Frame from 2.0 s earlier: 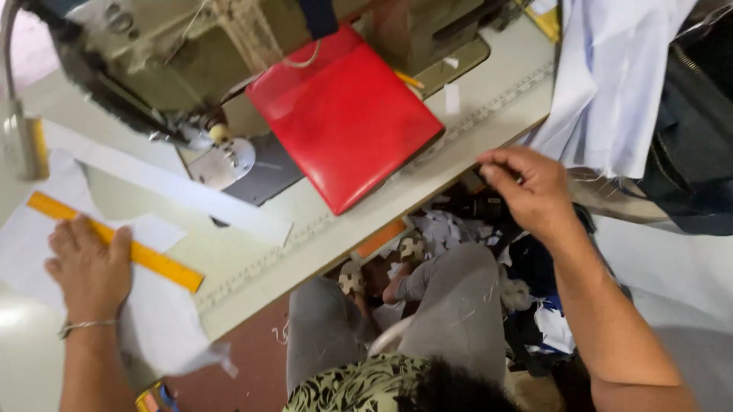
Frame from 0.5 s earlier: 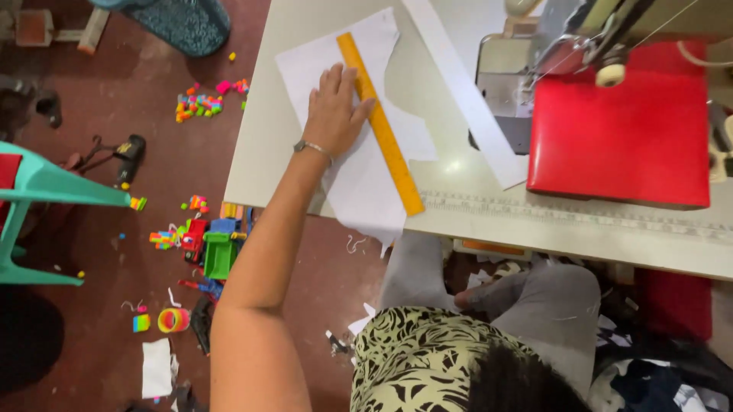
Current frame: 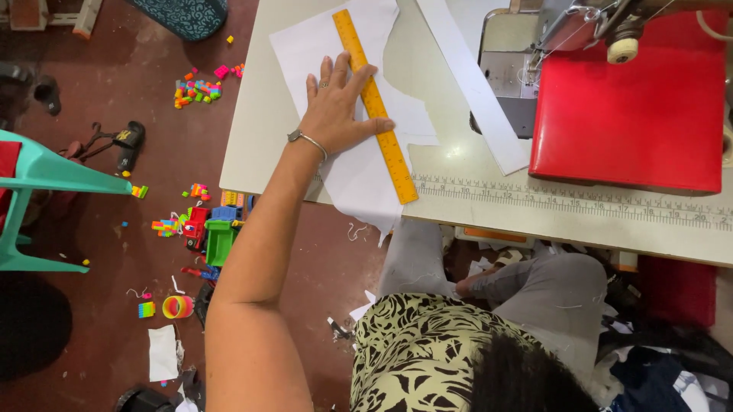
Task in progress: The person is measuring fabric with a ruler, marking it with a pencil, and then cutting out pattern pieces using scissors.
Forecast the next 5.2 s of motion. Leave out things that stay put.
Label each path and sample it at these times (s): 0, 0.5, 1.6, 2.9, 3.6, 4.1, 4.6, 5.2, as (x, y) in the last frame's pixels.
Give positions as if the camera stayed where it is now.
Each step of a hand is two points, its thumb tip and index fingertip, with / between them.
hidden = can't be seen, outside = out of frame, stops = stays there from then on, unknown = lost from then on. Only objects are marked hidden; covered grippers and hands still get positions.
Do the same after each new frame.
yellow pencil: hidden (706, 247) (378, 32) (395, 64) (396, 60) (421, 96) (446, 148) (430, 132)
left hand: (393, 124)/(376, 72) (390, 129)/(354, 57) (392, 131)/(354, 56) (396, 132)/(357, 54) (397, 129)/(359, 55) (398, 132)/(355, 52) (398, 133)/(356, 53) (381, 91)/(371, 87)

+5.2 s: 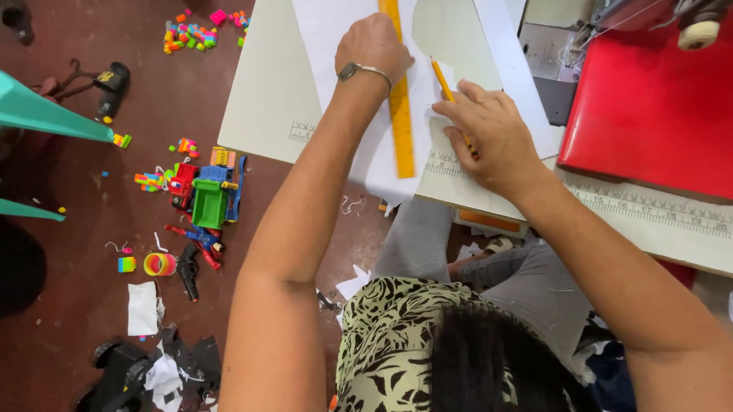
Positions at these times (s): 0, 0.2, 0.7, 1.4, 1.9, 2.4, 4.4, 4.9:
yellow ruler: (397, 87) (395, 16) (283, 143) (315, 141) (321, 140) (309, 129) (484, 87) (484, 87)
scissors with cream handles: hidden hidden hidden hidden hidden hidden outside (686, 153)
large white fabric piece: (378, 80) (378, 80) (378, 80) (378, 80) (378, 80) (378, 80) (369, 69) (363, 74)
left hand: (400, 55)/(389, 49) (367, 37)/(373, 38) (275, 143)/(282, 136) (299, 144)/(312, 136) (303, 144)/(317, 136) (299, 134)/(300, 122) (395, 95)/(372, 53) (401, 87)/(374, 42)
right hand: (455, 131)/(438, 111) (452, 132)/(437, 110) (448, 129)/(437, 107) (450, 130)/(437, 105) (449, 131)/(436, 105) (448, 132)/(435, 106) outside unknown

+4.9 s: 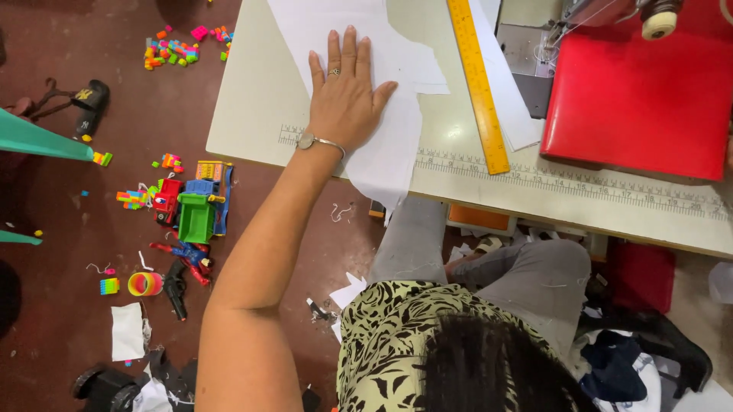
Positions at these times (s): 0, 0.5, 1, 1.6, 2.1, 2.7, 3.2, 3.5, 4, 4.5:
scissors with cream handles: (665, 134) (579, 167) (478, 204) (452, 188) (450, 194) (442, 181) (444, 184) (448, 183) (436, 165) (442, 174)
large white fabric piece: (355, 71) (357, 85) (358, 90) (354, 85) stops
left hand: (393, 82)/(364, 40) (398, 110)/(369, 65) (398, 123)/(370, 77) (400, 125)/(370, 78) (401, 125)/(370, 78) (403, 125)/(371, 77) (404, 126)/(371, 77) (407, 130)/(373, 78) (409, 132)/(380, 77) (410, 134)/(381, 78)

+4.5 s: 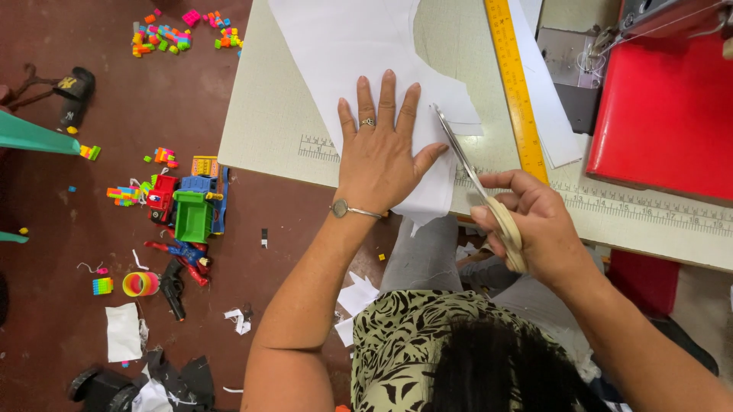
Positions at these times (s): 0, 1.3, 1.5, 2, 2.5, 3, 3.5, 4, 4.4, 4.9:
scissors with cream handles: (484, 195) (458, 155) (458, 155) (460, 159) (450, 137) (452, 142) (444, 123) (445, 127) (444, 117) (437, 106)
right hand: (474, 212)/(475, 187) (449, 167)/(457, 154) (448, 170)/(456, 154) (451, 182)/(458, 158) (443, 148)/(445, 131) (447, 159)/(447, 136) (439, 132)/(435, 120) (442, 139)/(438, 124) (441, 126)/(436, 114) (435, 121)/(431, 106)

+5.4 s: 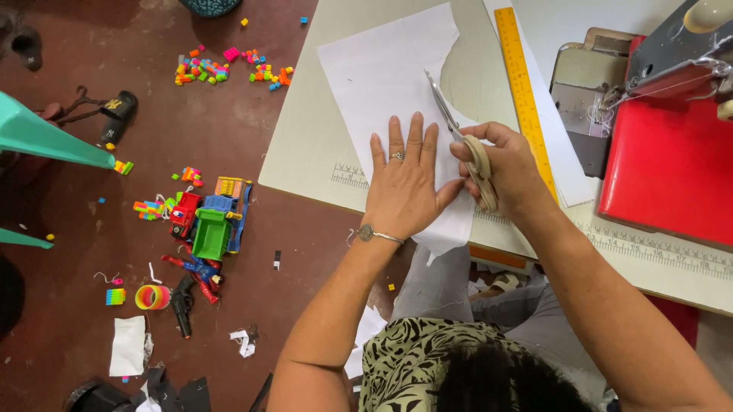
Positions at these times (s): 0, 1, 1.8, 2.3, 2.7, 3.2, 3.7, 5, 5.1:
scissors with cream handles: (463, 138) (456, 122) (452, 116) (441, 98) (443, 101) (436, 86) (438, 87) (426, 77) (427, 78)
left hand: (463, 181)/(431, 128) (464, 181)/(431, 129) (464, 182)/(431, 129) (464, 182)/(431, 129) (464, 183)/(430, 129) (465, 181)/(431, 127) (438, 147)/(422, 116) (409, 61)/(392, 24) (409, 61)/(392, 24)
right hand: (461, 147)/(455, 140) (451, 131)/(448, 124) (443, 129)/(447, 113) (434, 102)/(439, 92) (434, 114)/(440, 100) (427, 95)/(434, 84) (431, 107)/(437, 87) (416, 90)/(426, 76) (418, 94)/(427, 77)

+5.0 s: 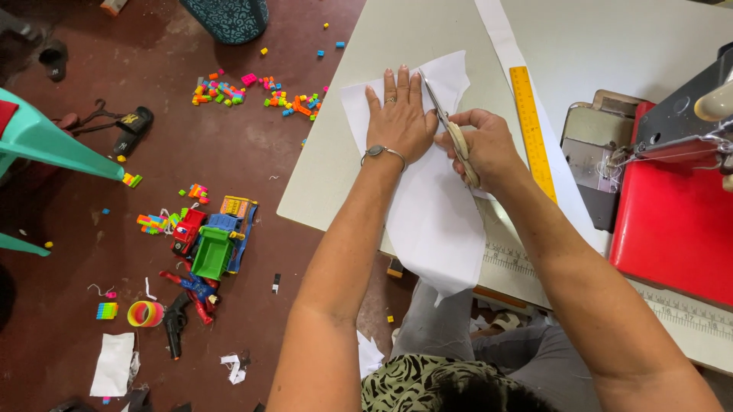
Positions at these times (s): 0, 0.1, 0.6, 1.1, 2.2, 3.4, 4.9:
scissors with cream handles: (449, 127) (449, 128) (446, 115) (445, 117) (461, 113) hidden outside
large white fabric piece: (418, 172) (418, 172) (418, 172) (418, 172) (418, 172) (418, 172) (444, 192)
small white fabric offcut: hidden hidden hidden hidden (459, 83) outside hidden
left hand: (430, 109)/(416, 74) (430, 109)/(416, 74) (431, 113)/(416, 76) (429, 111)/(416, 74) (432, 109)/(416, 73) outside/(618, 385) (484, 193)/(442, 160)
right hand: (439, 139)/(448, 126) (441, 143)/(449, 127) (437, 127)/(441, 116) (440, 137)/(443, 116) (449, 127)/(456, 110) unknown

